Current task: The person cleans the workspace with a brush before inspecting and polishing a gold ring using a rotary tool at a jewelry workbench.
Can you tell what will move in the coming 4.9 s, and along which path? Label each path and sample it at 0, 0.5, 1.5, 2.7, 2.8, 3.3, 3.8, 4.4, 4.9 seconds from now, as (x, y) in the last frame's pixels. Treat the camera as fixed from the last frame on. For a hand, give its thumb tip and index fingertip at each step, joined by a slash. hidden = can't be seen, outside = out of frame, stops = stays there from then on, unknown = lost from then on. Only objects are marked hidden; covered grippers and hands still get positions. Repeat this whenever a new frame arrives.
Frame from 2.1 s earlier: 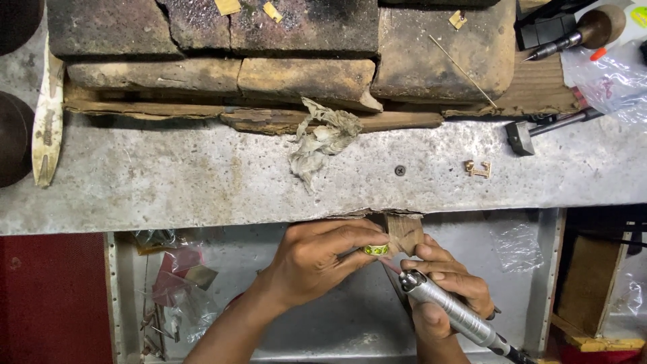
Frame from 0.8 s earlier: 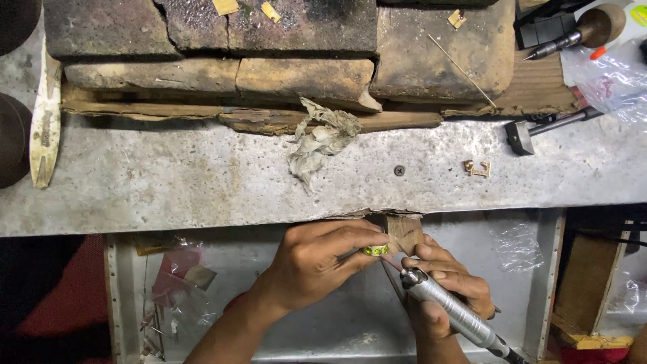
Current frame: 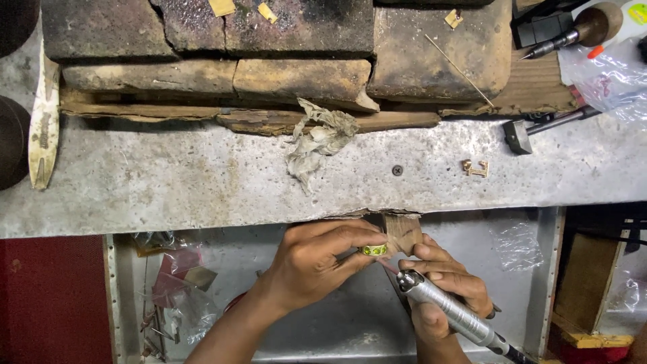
right hand: (430, 308)/(435, 280) (442, 314)/(450, 282) (444, 305)/(453, 283) (438, 307)/(447, 281) stops

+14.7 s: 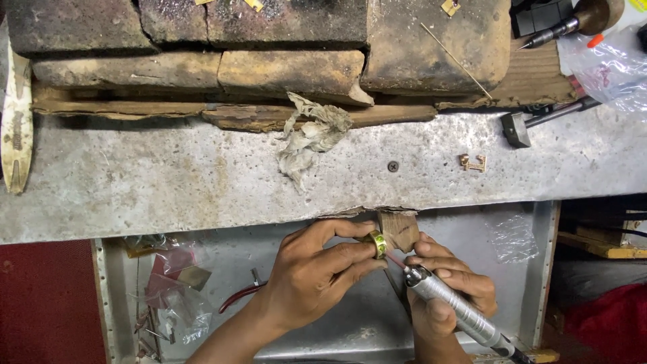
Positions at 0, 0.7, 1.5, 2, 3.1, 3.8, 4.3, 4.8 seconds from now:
left hand: (379, 266)/(375, 245) (376, 268)/(374, 243) (376, 267)/(374, 243) (374, 265)/(372, 243) (380, 273)/(357, 221) (374, 257)/(368, 236) (372, 257)/(373, 234) (370, 256)/(373, 234)
right hand: (442, 307)/(446, 280) (440, 308)/(444, 280) (441, 307)/(444, 279) (438, 307)/(442, 278) (456, 307)/(454, 278) (435, 310)/(444, 280) (430, 307)/(440, 280) (429, 307)/(438, 279)

